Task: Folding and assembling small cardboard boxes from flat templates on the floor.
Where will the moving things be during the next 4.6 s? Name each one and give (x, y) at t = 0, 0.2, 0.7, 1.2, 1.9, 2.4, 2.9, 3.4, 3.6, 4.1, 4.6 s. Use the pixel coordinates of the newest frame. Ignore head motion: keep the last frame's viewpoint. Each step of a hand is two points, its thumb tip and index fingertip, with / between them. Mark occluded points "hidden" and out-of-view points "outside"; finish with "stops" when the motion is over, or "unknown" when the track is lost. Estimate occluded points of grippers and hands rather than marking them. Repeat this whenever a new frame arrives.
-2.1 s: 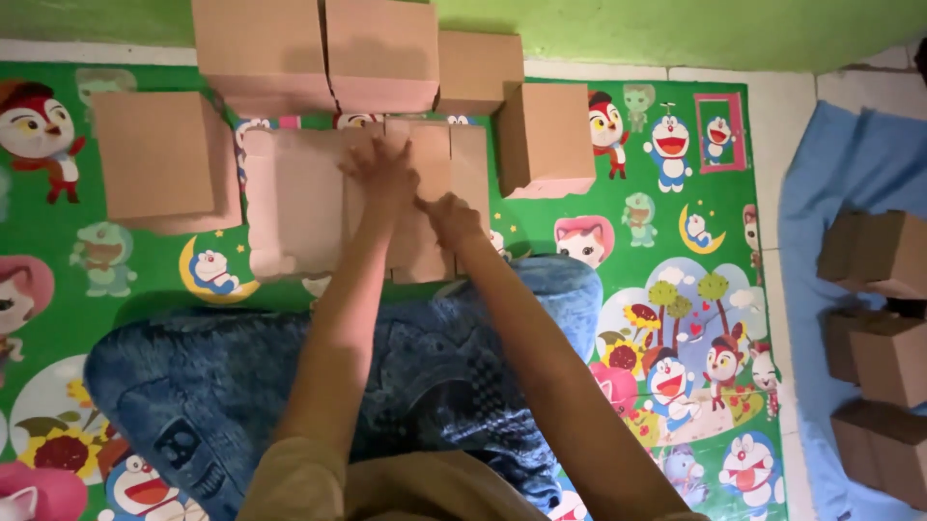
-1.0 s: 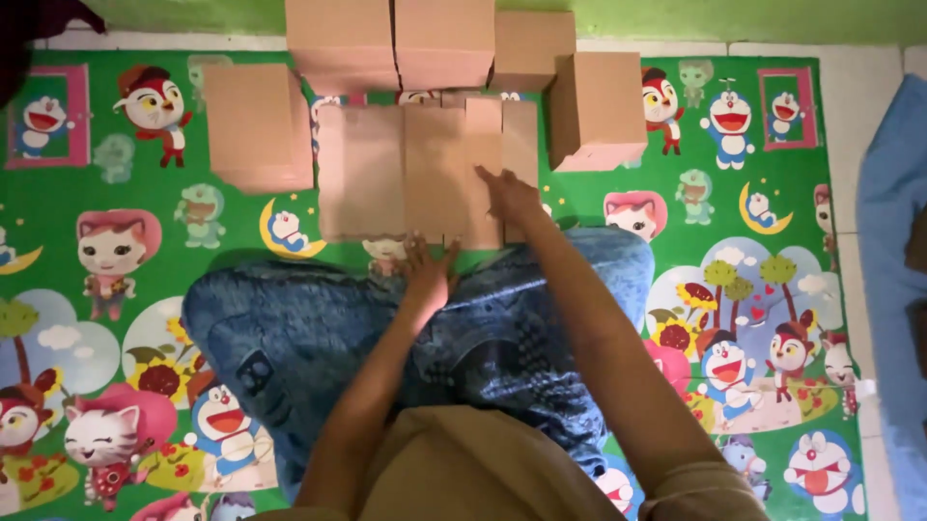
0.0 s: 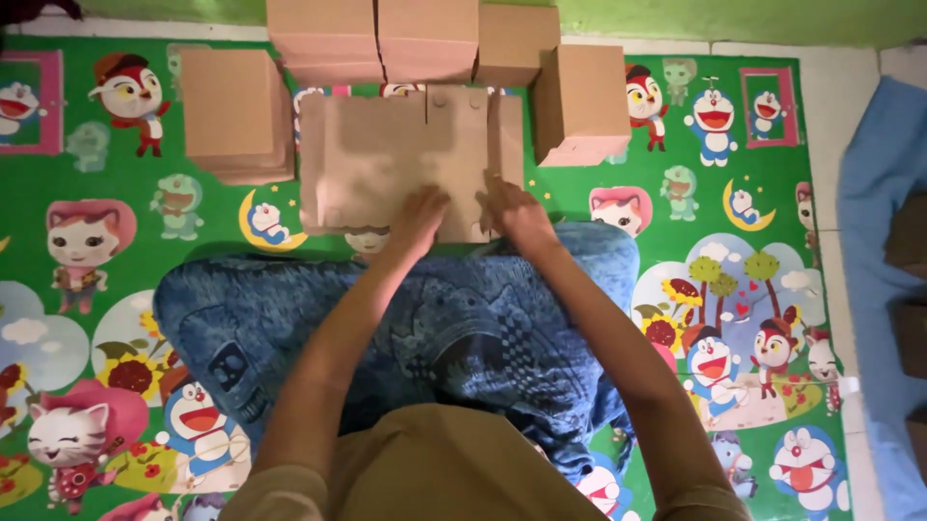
left hand: (431, 225)/(446, 199) (427, 237)/(438, 198) (443, 236)/(441, 202) (436, 177)/(425, 156) (475, 175)/(498, 163) (467, 195)/(496, 166) (488, 175)/(498, 169) (492, 170)/(490, 175) (473, 177)/(471, 176) (400, 222)/(439, 184) (420, 216)/(436, 176)
right hand: (485, 213)/(484, 198) (497, 210)/(508, 201) (507, 190)/(513, 185) (507, 196)/(513, 191) (498, 220)/(515, 182) (527, 209)/(523, 183) (534, 201)/(540, 178) (484, 208)/(487, 188) (470, 211)/(465, 197) (468, 203)/(445, 194) (467, 207)/(445, 194)

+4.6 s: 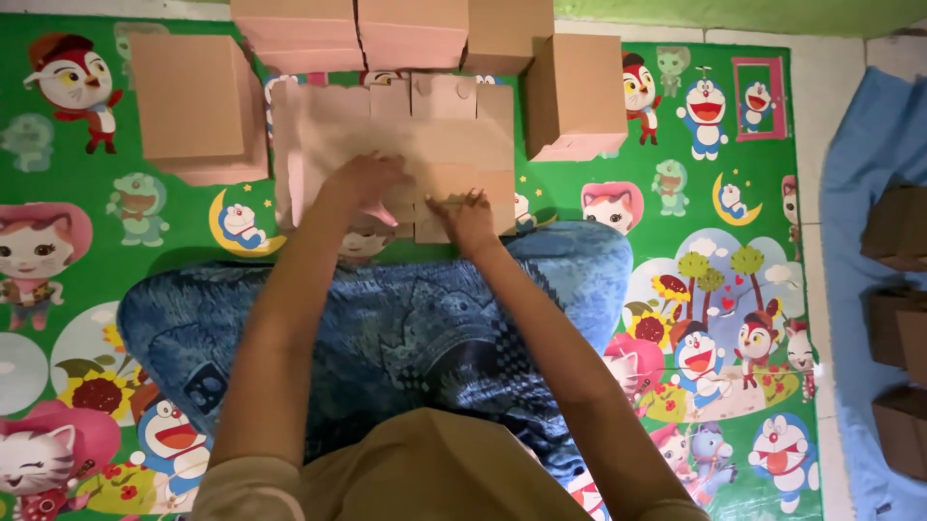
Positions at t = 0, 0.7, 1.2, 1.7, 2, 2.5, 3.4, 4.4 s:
left hand: (396, 223)/(411, 178) (390, 190)/(396, 137) (346, 222)/(382, 161) (344, 229)/(369, 159) (358, 220)/(360, 166) (351, 197)/(350, 149) (342, 183)/(352, 156) (375, 143)/(368, 136)
right hand: (446, 210)/(421, 196) (424, 227)/(408, 186) (418, 213)/(394, 185) (423, 213)/(401, 192) (431, 222)/(404, 196) (431, 236)/(405, 195) (353, 219)/(353, 188) (403, 196)/(392, 187)

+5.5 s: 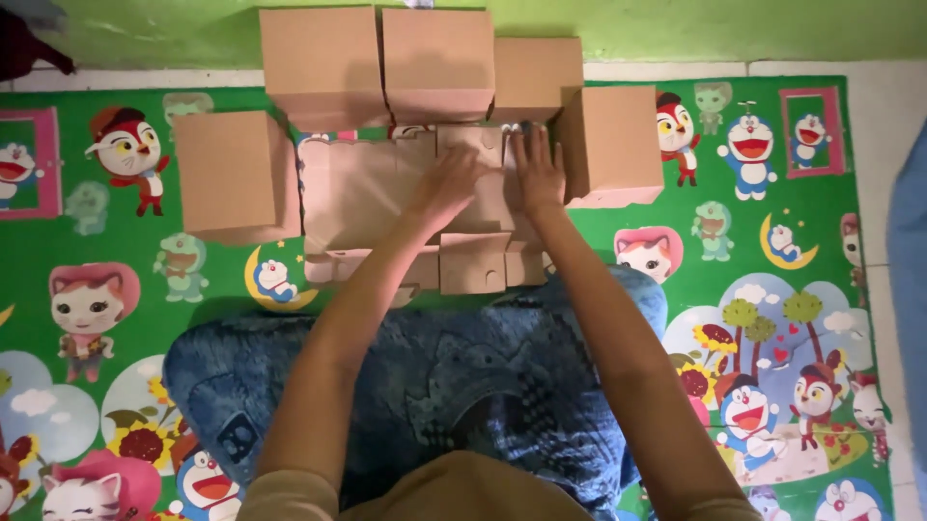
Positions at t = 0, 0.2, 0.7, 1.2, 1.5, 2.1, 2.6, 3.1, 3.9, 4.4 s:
left hand: (469, 193)/(483, 167) (477, 212)/(471, 194) (457, 219)/(471, 192) (456, 223)/(472, 197) (461, 217)/(463, 188) (467, 216)/(470, 202) (435, 179)/(436, 183) (420, 189)/(410, 158) (372, 199)/(362, 172) (352, 221)/(327, 193)
right hand: (521, 173)/(516, 132) (503, 202)/(511, 162) (517, 181)/(536, 156) (494, 187)/(512, 156) (503, 175)/(523, 157) (497, 186)/(511, 158) (484, 236)/(467, 187) (486, 248)/(472, 189) (479, 245)/(468, 185) (475, 246)/(465, 185)

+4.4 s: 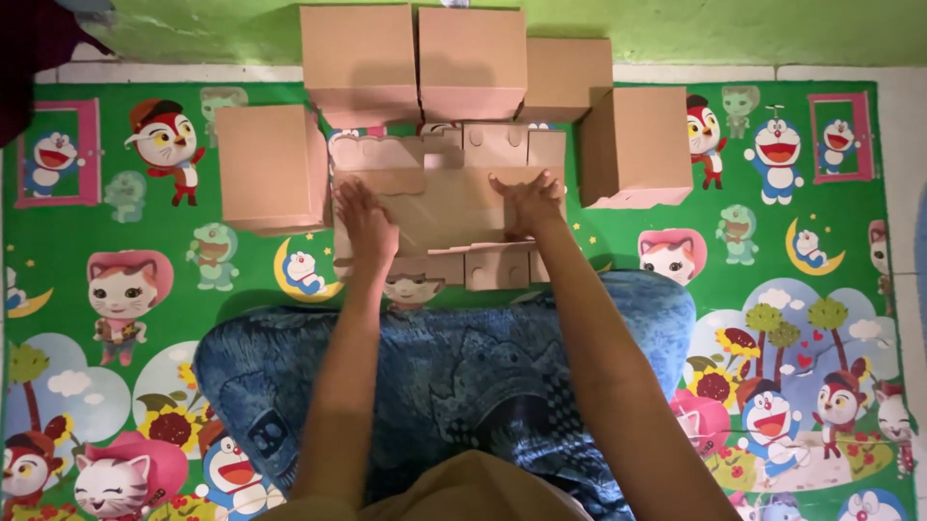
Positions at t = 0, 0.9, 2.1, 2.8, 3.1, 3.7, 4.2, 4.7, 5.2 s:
brown cardboard box template: (449, 205) (443, 204) (444, 201) (456, 194) stops
left hand: (381, 208)/(359, 181) (404, 202)/(394, 174) (434, 203)/(442, 191) (440, 220)/(450, 183) (444, 221)/(452, 176) (454, 208)/(442, 196) (452, 227)/(441, 196) (452, 227)/(444, 195) (451, 215)/(447, 196)
right hand: (501, 236)/(493, 176) (497, 235)/(488, 176) (497, 230)/(488, 173) (467, 208)/(468, 163) (452, 200)/(451, 168) (457, 182)/(438, 168) (457, 186)/(435, 167) (470, 200)/(434, 158) (458, 192)/(439, 156)

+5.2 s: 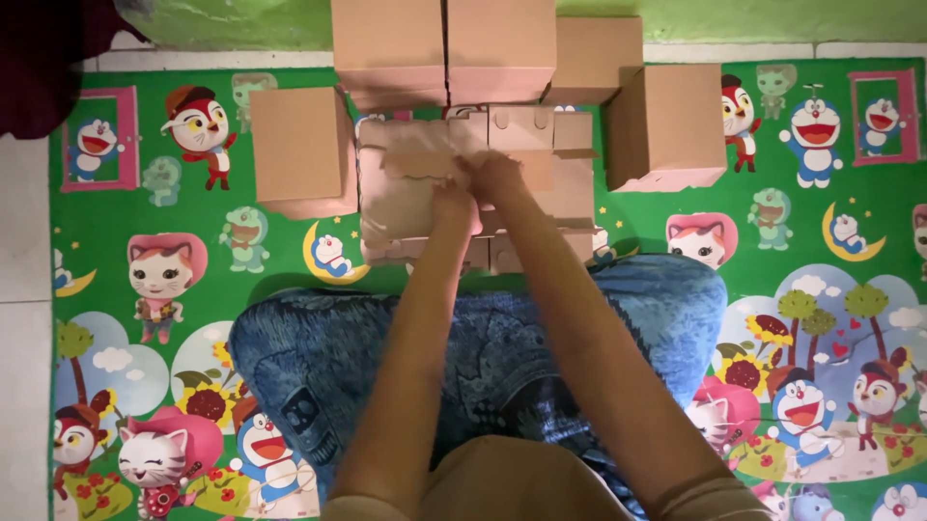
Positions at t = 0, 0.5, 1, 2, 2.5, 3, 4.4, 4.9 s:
brown cardboard box template: (475, 190) (467, 187) (467, 191) (461, 193) (456, 204) (455, 205) (442, 289) (428, 322)
left hand: (467, 215)/(463, 197) (455, 224)/(465, 182) (462, 215)/(459, 193) (453, 223)/(455, 193) (444, 225)/(445, 228) (443, 233)/(444, 236) (473, 345)/(470, 337) (479, 367)/(466, 347)
right hand: (474, 193)/(455, 156) (486, 196)/(476, 158) (469, 187)/(479, 172) (482, 200)/(472, 165) (497, 279)/(483, 262) (513, 280)/(510, 283) (501, 335)/(504, 328) (480, 366)/(483, 349)

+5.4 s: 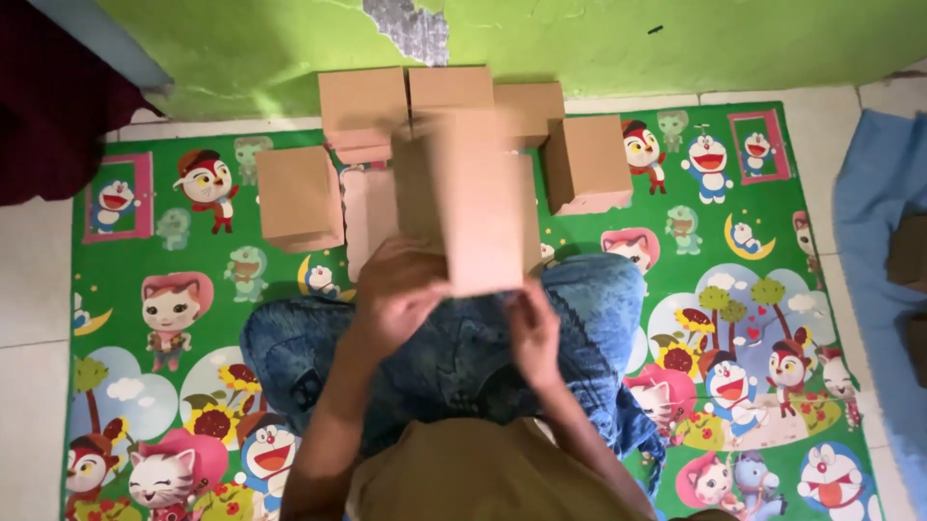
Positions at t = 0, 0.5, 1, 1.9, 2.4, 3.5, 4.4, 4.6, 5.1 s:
brown cardboard box template: (463, 207) (483, 205) (459, 225) (433, 224) (430, 226) (431, 230) (432, 229) (433, 247) (424, 236)
left hand: (458, 278)/(458, 286) (460, 303)/(465, 283) (488, 312)/(476, 316) (469, 286)/(463, 282) (472, 283)/(473, 281) (396, 296)/(393, 301) (460, 247)/(458, 238) (466, 274)/(465, 264) (476, 262)/(465, 251)
right hand: (507, 300)/(506, 274) (530, 282)/(541, 268) (478, 292)/(492, 281) (481, 288)/(480, 286) (477, 294)/(479, 288) (474, 301)/(483, 300) (491, 263)/(489, 261) (483, 265)/(482, 263) (483, 256)/(481, 255)

